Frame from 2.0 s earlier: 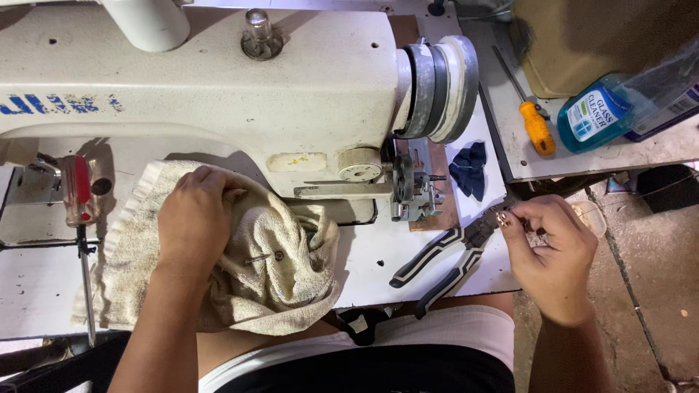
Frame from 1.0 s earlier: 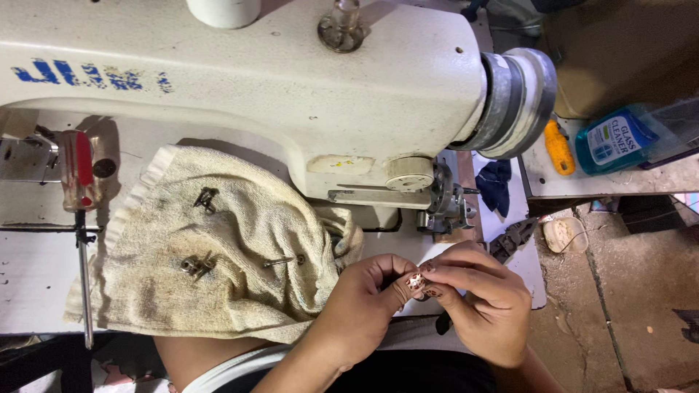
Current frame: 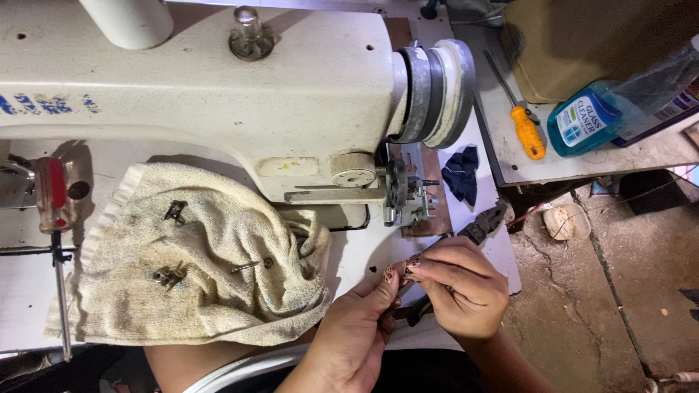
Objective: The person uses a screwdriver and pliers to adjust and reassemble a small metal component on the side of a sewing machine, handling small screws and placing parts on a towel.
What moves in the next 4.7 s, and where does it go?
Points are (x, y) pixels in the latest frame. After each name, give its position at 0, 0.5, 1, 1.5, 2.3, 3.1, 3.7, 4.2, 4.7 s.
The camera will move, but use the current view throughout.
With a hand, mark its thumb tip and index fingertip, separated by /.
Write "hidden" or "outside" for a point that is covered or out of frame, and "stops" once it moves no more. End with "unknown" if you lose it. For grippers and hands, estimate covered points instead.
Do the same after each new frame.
orange-handled screwdriver: (519, 112) (519, 112) (519, 112) (519, 112) (519, 112) (615, 237) (563, 299) (525, 270) (488, 262)
small dark screw: (401, 271) (402, 268) (410, 267) (404, 272) (386, 264) (354, 239) (364, 244) (363, 232) (395, 224)
left hand: (388, 274)/(404, 272) (390, 276)/(406, 272) (401, 276)/(410, 272) (395, 280)/(407, 278) (380, 268)/(388, 269) (348, 245)/(358, 242) (356, 249)/(366, 244) (357, 239)/(364, 228) (391, 235)/(390, 220)
right hand: (412, 267)/(416, 260) (410, 271)/(412, 261) (415, 267)/(421, 258) (411, 276)/(413, 270) (473, 215)/(486, 193) (581, 298)/(593, 284) (624, 323)/(618, 308) (615, 302)/(590, 285) (540, 270)/(512, 258)

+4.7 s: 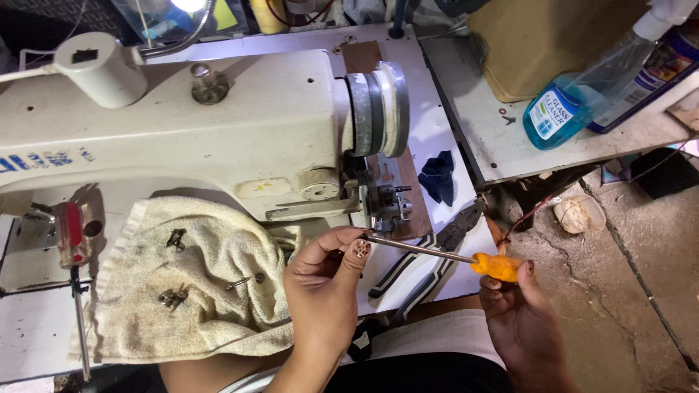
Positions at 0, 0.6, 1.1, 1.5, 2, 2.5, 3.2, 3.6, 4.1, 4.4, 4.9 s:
orange-handled screwdriver: (476, 262) (496, 269) (486, 266) (485, 266) (505, 259) (507, 261) (511, 262) (514, 263) (509, 268) (507, 271) (511, 267)
small dark screw: (366, 236) (401, 254) (400, 244) (404, 245) (431, 225) (436, 229) (438, 227) (430, 224) (411, 227) (415, 235) (424, 226)
left hand: (362, 246)/(361, 232) (395, 263)/(392, 249) (401, 259)/(394, 244) (405, 258)/(399, 241) (376, 239)/(358, 226) (374, 228)/(366, 240) (375, 229)/(365, 241) (377, 235)/(362, 238) (403, 235)/(406, 225) (394, 240)/(396, 230) (377, 232)/(366, 235)
right hand: (530, 264)/(502, 255) (519, 273)/(501, 253) (508, 268)/(486, 255) (508, 268)/(485, 256) (530, 263)/(506, 252) (534, 265)/(509, 254) (538, 267)/(515, 256) (538, 269)/(519, 257) (530, 273)/(513, 262) (528, 275)/(510, 263) (535, 272)/(515, 261)

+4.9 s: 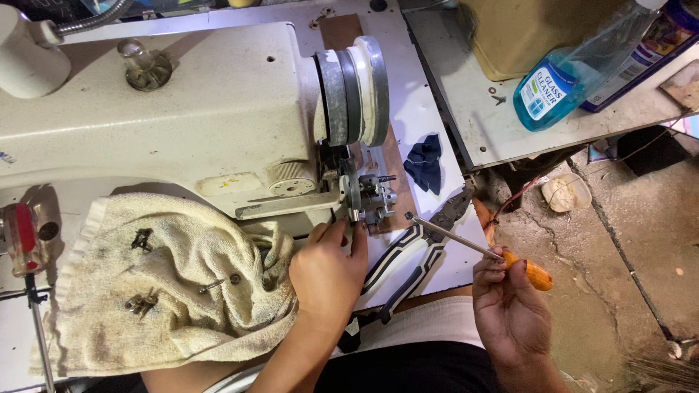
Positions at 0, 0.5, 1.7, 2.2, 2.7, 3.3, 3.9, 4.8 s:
orange-handled screwdriver: (500, 258) (499, 258) (501, 260) (500, 260) (501, 260) (505, 266) (507, 267) (583, 265)
small dark screw: (410, 216) (410, 218) (410, 219) (409, 218) (406, 218) (390, 220) (347, 221) hidden
left hand: (358, 225)/(347, 228) (357, 221)/(349, 237) (358, 225)/(350, 242) (358, 226)/(351, 239) (355, 230)/(346, 232) (380, 231)/(387, 217) (342, 231)/(348, 227) (362, 248)/(356, 248)
right hand: (524, 262)/(504, 250) (526, 261)/(504, 250) (525, 263)/(503, 252) (525, 262)/(503, 251) (525, 264)/(506, 252) (525, 272)/(513, 257) (526, 274)/(515, 260) (583, 272)/(611, 268)

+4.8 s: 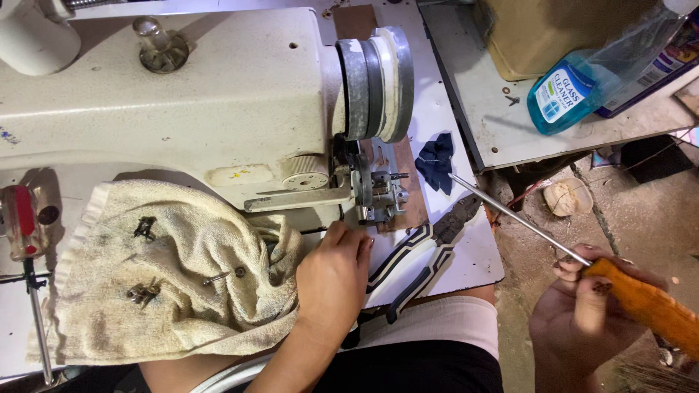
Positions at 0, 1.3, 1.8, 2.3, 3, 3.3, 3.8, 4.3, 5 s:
orange-handled screwdriver: (593, 267) (567, 297) (552, 304) (476, 275) (458, 273) stops
left hand: (369, 243)/(363, 242) (369, 223)/(362, 223) (359, 223)/(354, 218) (363, 230)/(348, 214) (359, 230)/(351, 214) (360, 231)/(351, 213) (360, 231)/(351, 213) (359, 230)/(351, 214) (364, 241)/(357, 214)
right hand: (594, 274)/(622, 271) (564, 301)/(584, 291) (563, 315)/(579, 297) (471, 288)/(498, 261) (452, 286)/(479, 260) stops

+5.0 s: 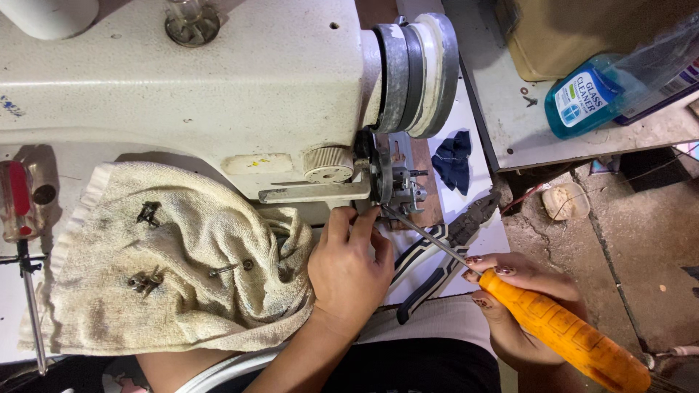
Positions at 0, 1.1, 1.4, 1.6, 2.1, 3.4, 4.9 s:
orange-handled screwdriver: (487, 279) (498, 281) (561, 283) (603, 279) (641, 280) (590, 283) (578, 286)
small dark screw: (384, 210) (386, 211) hidden hidden hidden (391, 225) hidden
left hand: (380, 238)/(374, 210) (381, 238)/(374, 210) (368, 233)/(366, 218) (396, 244)/(395, 233) (398, 243)/(407, 238) (383, 234)/(390, 232) (367, 231)/(374, 228)
right hand: (480, 292)/(511, 269) (496, 295)/(523, 271) (569, 307)/(582, 278) (608, 293)/(626, 281) (658, 294)/(666, 286) (588, 293)/(595, 275) (587, 300)/(599, 283)

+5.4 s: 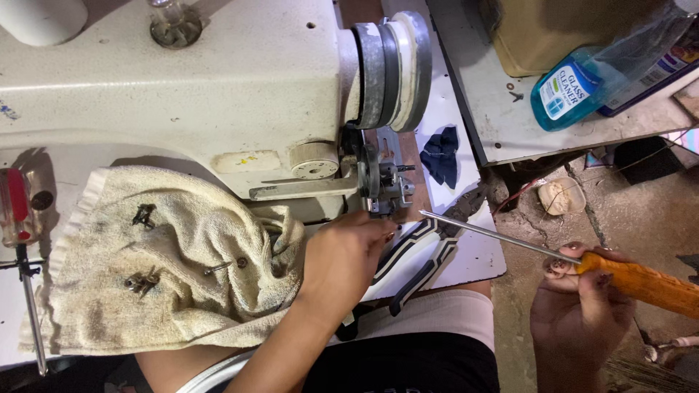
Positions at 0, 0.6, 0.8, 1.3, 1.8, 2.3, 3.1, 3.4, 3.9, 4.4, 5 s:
orange-handled screwdriver: (584, 263) (572, 277) (560, 279) (558, 280) (558, 286) (516, 253) (521, 252) (526, 249) (520, 246) (519, 247) (515, 251)
small dark screw: hidden hidden (384, 231) (382, 232) (383, 237) (388, 231) (400, 221) (407, 217) (399, 220) (397, 220) (393, 225)
left hand: (384, 238)/(392, 229) (378, 233)/(380, 228) (376, 230)/(381, 228) (375, 235)/(381, 231) (377, 235)/(381, 236) (373, 229)/(388, 231) (337, 231)/(354, 222) (279, 224)/(280, 208) (299, 220)/(295, 216) (281, 211)/(280, 216) (308, 205)/(289, 219)
right hand: (589, 268)/(602, 262) (576, 291)/(589, 280) (570, 289)/(578, 278) (568, 290)/(572, 276) (567, 299)/(578, 277) (539, 253)/(526, 244) (543, 251)/(533, 244) (550, 251)/(538, 242) (542, 247)/(534, 241) (541, 248)/(530, 239) (534, 252)/(527, 244)

